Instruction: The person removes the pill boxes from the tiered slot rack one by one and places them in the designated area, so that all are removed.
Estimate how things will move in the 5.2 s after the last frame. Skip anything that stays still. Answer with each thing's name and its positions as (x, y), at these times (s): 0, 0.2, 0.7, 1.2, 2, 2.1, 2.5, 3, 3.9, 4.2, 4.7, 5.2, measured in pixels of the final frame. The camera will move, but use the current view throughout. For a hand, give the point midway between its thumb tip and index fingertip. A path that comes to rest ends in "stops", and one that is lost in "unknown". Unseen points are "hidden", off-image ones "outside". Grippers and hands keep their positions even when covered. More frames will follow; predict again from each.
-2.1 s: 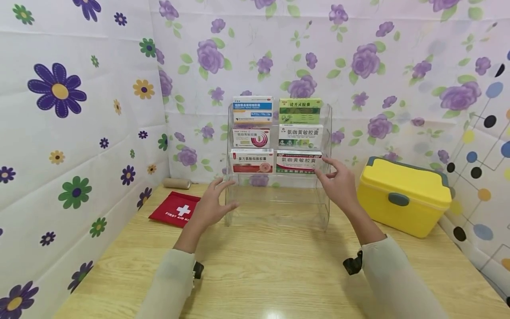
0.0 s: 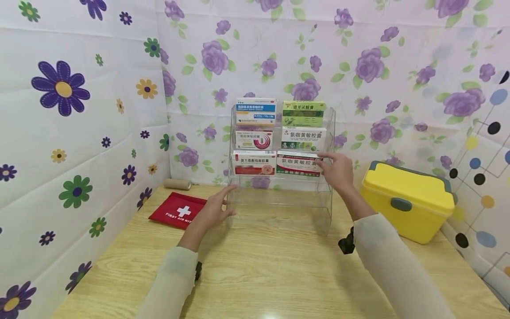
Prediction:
white pill box with magenta and green stripes: (299, 164) (299, 160) (300, 151) (304, 150) (302, 167) (301, 169) (297, 178) (292, 193) (283, 216) (280, 224) (275, 230) (270, 236)
right hand: (312, 158) (313, 154) (315, 146) (321, 146) (319, 157) (318, 159) (315, 170) (309, 183) (298, 203) (294, 211) (289, 216) (286, 221)

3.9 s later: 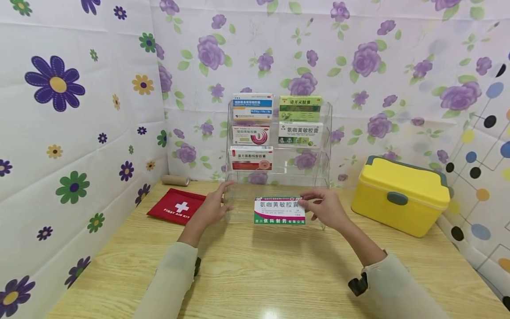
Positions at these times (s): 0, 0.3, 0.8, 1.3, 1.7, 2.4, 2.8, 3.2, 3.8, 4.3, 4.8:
white pill box with magenta and green stripes: (280, 211) (277, 220) (272, 225) (267, 231) (265, 232) (255, 233) (251, 234) (249, 233) stops
right hand: (295, 198) (291, 206) (286, 211) (283, 217) (280, 218) (271, 222) (268, 222) (266, 221) (267, 219) (267, 214) (270, 195)

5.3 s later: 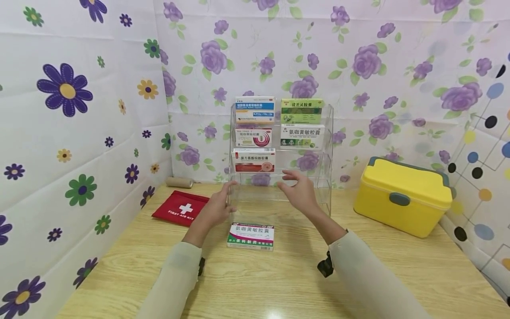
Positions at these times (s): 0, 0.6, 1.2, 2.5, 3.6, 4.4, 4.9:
red and white pill box: (254, 160) (254, 160) (254, 161) (255, 160) (262, 151) (265, 149) (268, 157)
right hand: (276, 176) (272, 159) (266, 155) (268, 157) (277, 148) (283, 147) (286, 154)

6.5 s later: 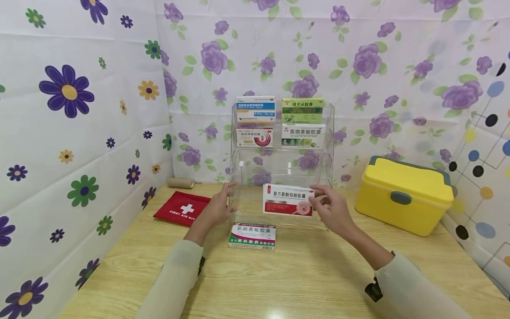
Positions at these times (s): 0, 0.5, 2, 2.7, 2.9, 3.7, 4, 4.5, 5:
red and white pill box: (288, 200) (294, 215) (303, 234) (298, 234) stops
right hand: (305, 192) (309, 205) (315, 222) (312, 221) (313, 222) (309, 211) (308, 203) (309, 188) (313, 172)

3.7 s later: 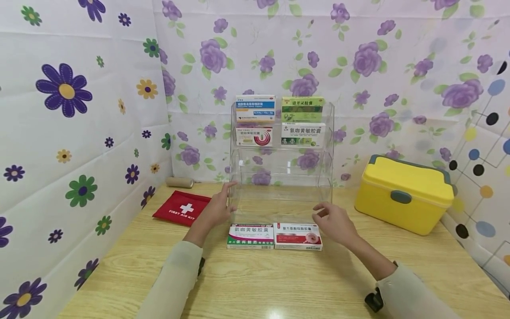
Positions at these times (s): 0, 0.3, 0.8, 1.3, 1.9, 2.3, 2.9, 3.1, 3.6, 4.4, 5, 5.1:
right hand: (309, 211) (308, 202) (309, 187) (313, 171) (315, 153) (315, 143) (312, 133) (314, 130) stops

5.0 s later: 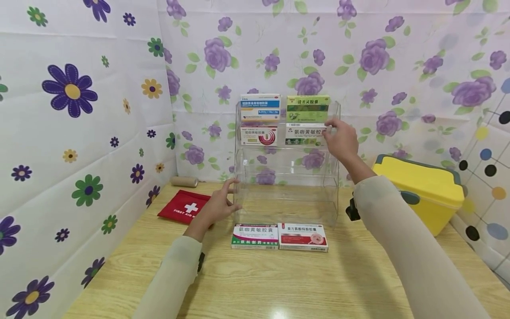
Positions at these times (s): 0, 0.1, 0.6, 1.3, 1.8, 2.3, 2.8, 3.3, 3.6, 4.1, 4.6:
white pill box with green pictures: (308, 135) (308, 134) (309, 131) (313, 125) (316, 118) (316, 120) (317, 128) (314, 139) (311, 149) (309, 165) (311, 176)
right hand: (320, 128) (320, 128) (323, 124) (329, 118) (335, 114) (334, 116) (335, 123) (332, 135) (327, 143) (326, 158) (327, 169)

